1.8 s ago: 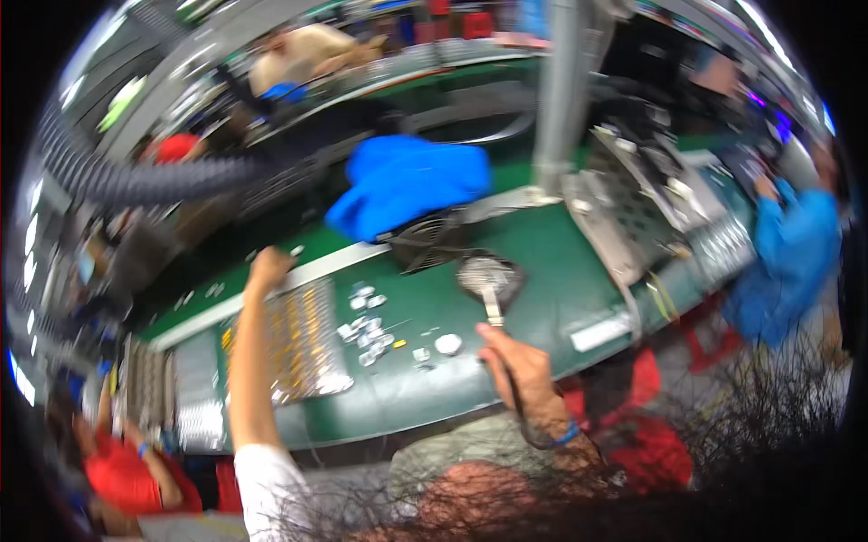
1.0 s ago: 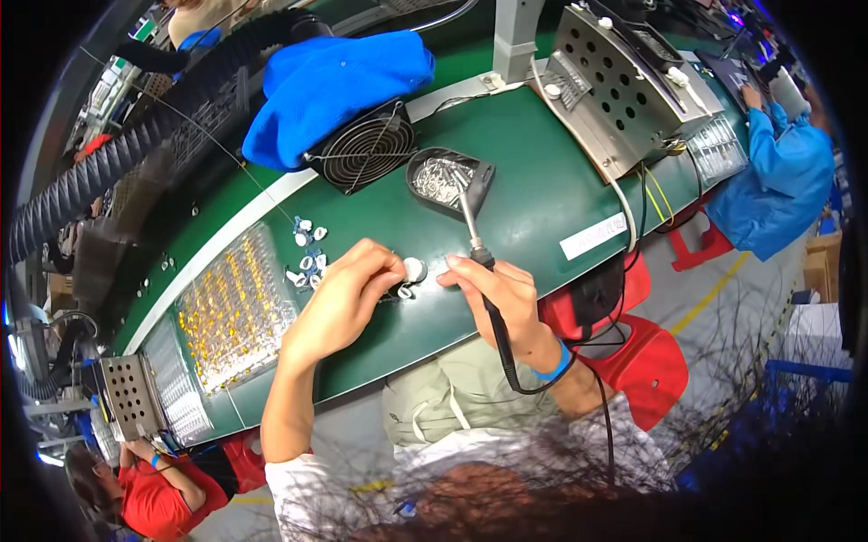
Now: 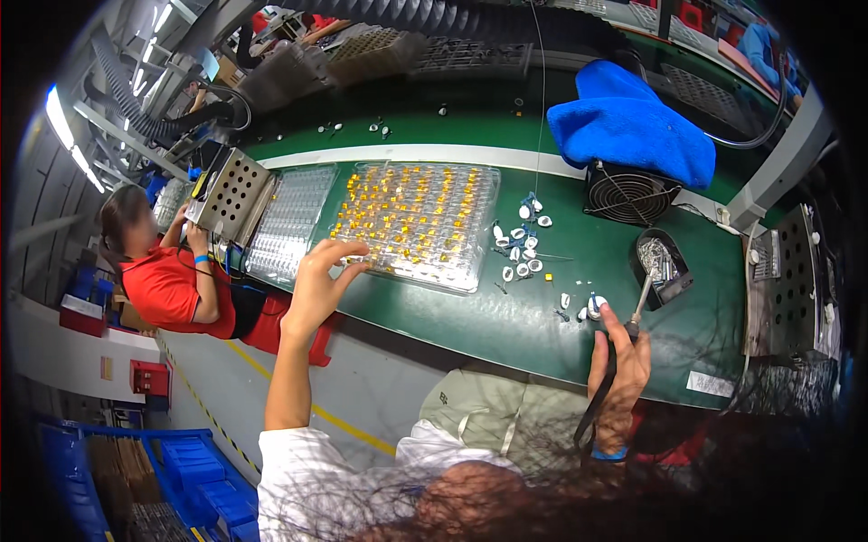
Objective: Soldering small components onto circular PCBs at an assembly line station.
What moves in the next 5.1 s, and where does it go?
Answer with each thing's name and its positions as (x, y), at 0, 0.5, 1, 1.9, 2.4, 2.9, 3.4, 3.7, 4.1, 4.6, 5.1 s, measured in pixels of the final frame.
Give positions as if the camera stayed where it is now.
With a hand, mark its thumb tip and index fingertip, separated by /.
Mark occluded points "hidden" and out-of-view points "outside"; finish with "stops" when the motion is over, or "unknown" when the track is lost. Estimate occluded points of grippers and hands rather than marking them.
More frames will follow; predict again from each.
soldering iron: (631, 332) (630, 337) (656, 361) (606, 382) stops
small yellow component: (370, 257) (382, 249) (588, 274) (586, 303) (586, 304) (588, 306) (587, 305) (587, 308) (589, 306) (590, 306) hidden
left hand: (362, 264)/(365, 248) (378, 255)/(379, 242) (576, 281)/(593, 275) (580, 301)/(590, 297) (576, 300)/(588, 299) (576, 305)/(590, 302) stops
right hand: (601, 334)/(606, 317) (602, 339)/(611, 319) (617, 365)/(643, 345) (588, 379)/(615, 366) stops

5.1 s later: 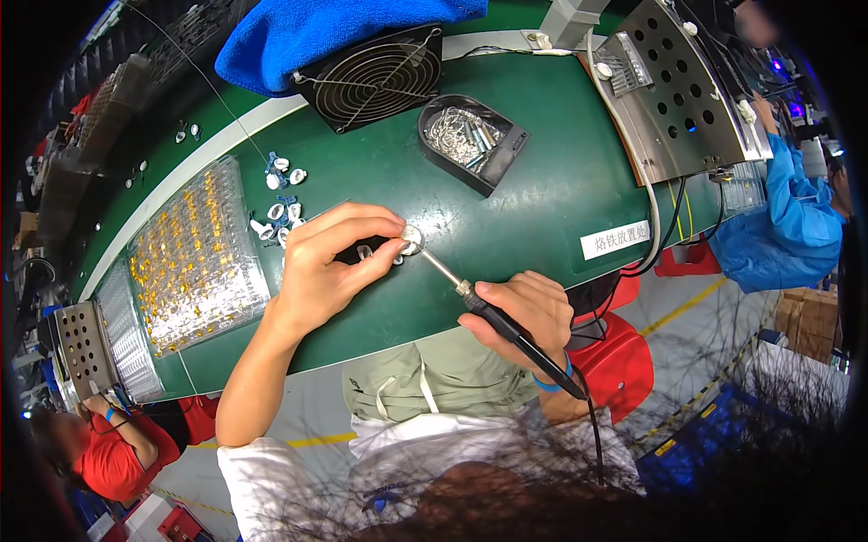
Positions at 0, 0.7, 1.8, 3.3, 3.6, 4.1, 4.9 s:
soldering iron: (479, 305) (514, 206) (483, 252) (475, 249) (475, 250) (482, 240) (478, 247)
white round PCB piece with blue flex: hidden hidden (374, 230) (401, 246) stops
right hand: (454, 317)/(478, 285) (491, 233)/(502, 191) (453, 262)/(448, 259) (436, 275)/(434, 254) (431, 277)/(437, 259) (439, 266)/(444, 252) (438, 269)/(441, 251)

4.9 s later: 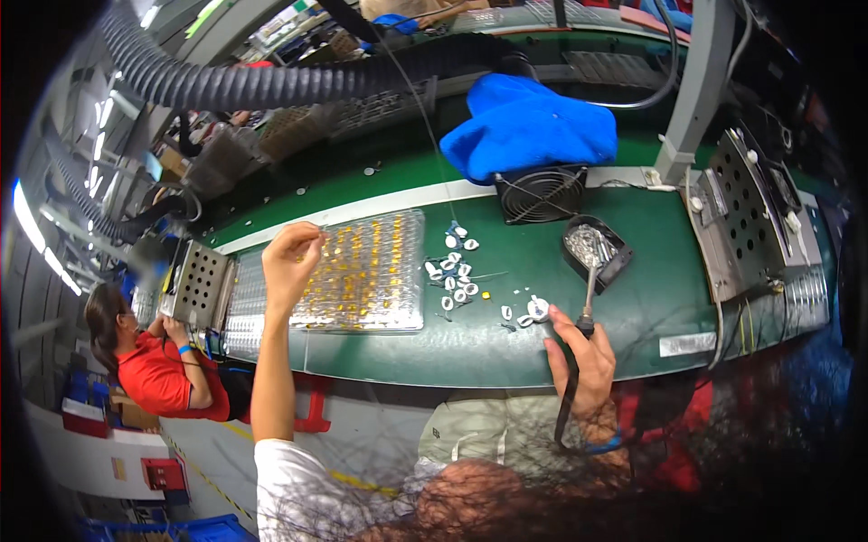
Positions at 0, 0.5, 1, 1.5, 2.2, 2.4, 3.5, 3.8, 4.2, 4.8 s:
soldering iron: (585, 328) (585, 372) (568, 372) (567, 374) (576, 375) stops
small yellow component: (321, 237) (527, 280) (537, 292) (536, 288) (538, 287) stops
left hand: (323, 243)/(323, 234) (514, 293)/(521, 286) (525, 309)/(533, 303) (529, 309)/(535, 302) (527, 313)/(538, 289) (526, 314)/(541, 287) (526, 315)/(546, 288) unknown
right hand: (552, 339)/(560, 322) (564, 388)/(589, 348) (553, 376)/(572, 357) (552, 380)/(568, 359) (558, 383)/(585, 363) stops

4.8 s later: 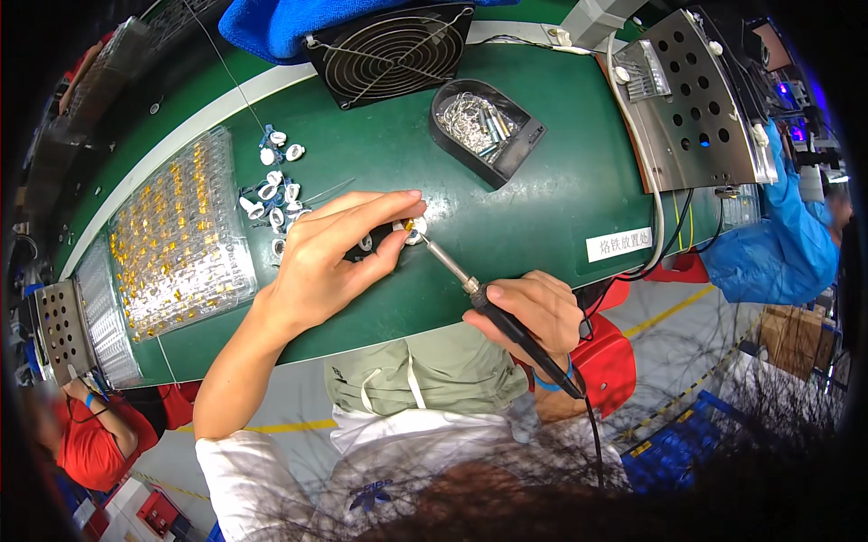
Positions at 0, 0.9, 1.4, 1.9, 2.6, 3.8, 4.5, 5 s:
soldering iron: (484, 302) (495, 224) (505, 241) (448, 253) (474, 239) (474, 303) (482, 307) (489, 305)
small yellow component: (408, 225) (143, 94) (143, 94) (143, 94) (143, 94) hidden hidden hidden
white round PCB piece with blue flex: hidden hidden hidden (390, 230) (408, 220) (412, 231) stops
small yellow component: hidden hidden hidden hidden (172, 254) (409, 216) (413, 216) (408, 221)
left hand: (398, 238)/(417, 192) (172, 94)/(168, 84) (230, 156)/(226, 143) (382, 246)/(386, 236) (169, 268)/(164, 256) (395, 227)/(404, 212) (397, 229)/(403, 215) (398, 234)/(409, 209)
right hand: (463, 315)/(491, 286) (465, 242)/(477, 207) (474, 251)/(472, 234) (429, 272)/(424, 261) (429, 263)/(434, 250) (453, 308)/(475, 283) (457, 312)/(483, 289) (461, 314)/(490, 285)

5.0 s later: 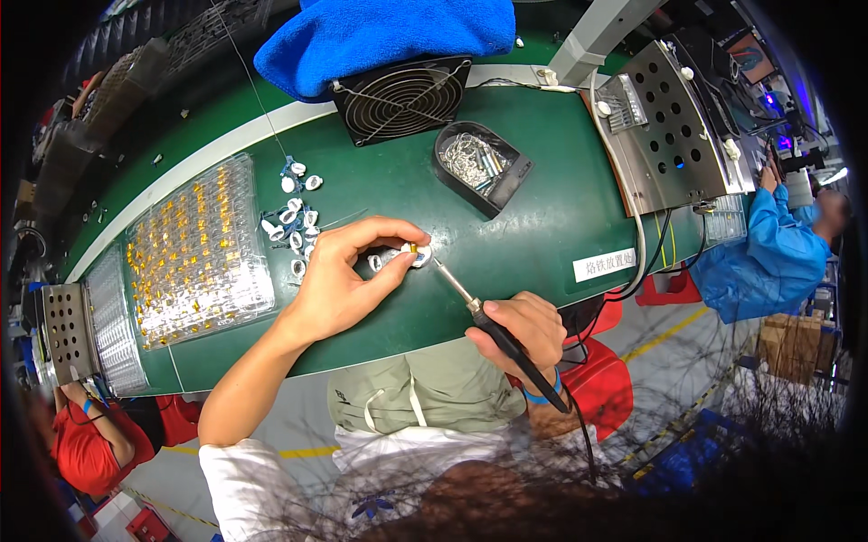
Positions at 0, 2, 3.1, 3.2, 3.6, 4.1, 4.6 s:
soldering iron: (487, 322) (489, 322) (488, 256) (484, 253) (492, 264) (504, 267) (460, 262)
small yellow component: (414, 249) (415, 247) (226, 102) stops
white round PCB piece with blue flex: hidden hidden (213, 125) (214, 126) (258, 154) (405, 252) (408, 261)
left hand: (406, 259)/(417, 237) (405, 257)/(419, 236) (202, 133)/(191, 128) (207, 135)/(201, 131) (203, 122)/(203, 110) (389, 250)/(395, 226) (400, 238)/(407, 210)
right hand: (462, 331)/(488, 304) (461, 332)/(488, 303) (459, 270)/(470, 237) (458, 270)/(468, 238) (465, 277)/(480, 247) (470, 277)/(480, 249) (436, 282)/(428, 271)

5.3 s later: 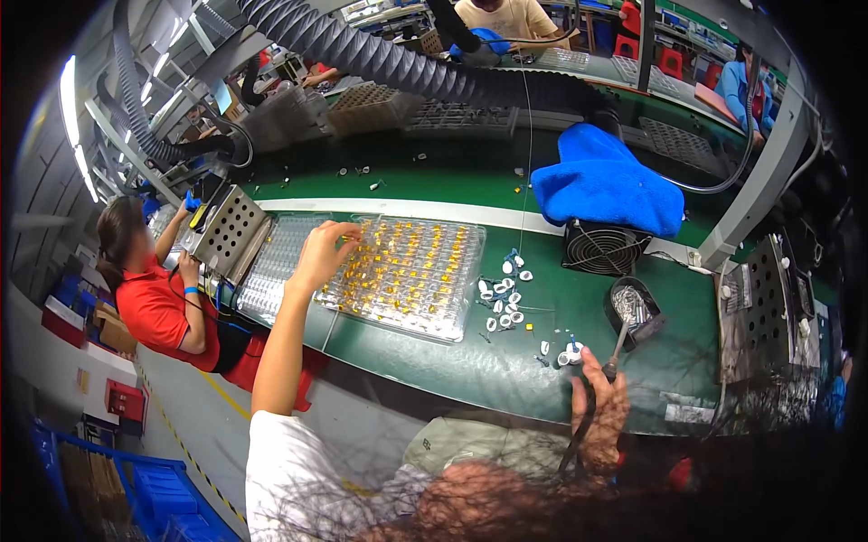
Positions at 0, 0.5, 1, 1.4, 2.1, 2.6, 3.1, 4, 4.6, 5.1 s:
soldering iron: (609, 373) (609, 382) (605, 419) (590, 415) (586, 414) (594, 416) (588, 414) (613, 415) (590, 415) (588, 415)
small yellow component: (359, 237) (444, 257) (568, 330) (568, 344) (568, 343) (569, 342) (569, 342) (574, 352) (568, 346) (569, 345)
left hand: (351, 242)/(356, 229) (432, 267)/(442, 259) (564, 339)/(574, 322) (563, 350)/(573, 338) (563, 350)/(573, 337) (565, 349)/(576, 337) (566, 347)/(575, 336) (562, 353)/(573, 348) (561, 353)/(580, 326) (562, 352)/(580, 329)
right hand: (571, 385)/(583, 368) (579, 385)/(590, 366) (584, 425)/(612, 398) (570, 416)/(599, 402) (567, 419)/(595, 400) (570, 420)/(601, 403) (568, 418)/(596, 400) (592, 423)/(621, 400) (568, 421)/(597, 403) (567, 421)/(595, 402)

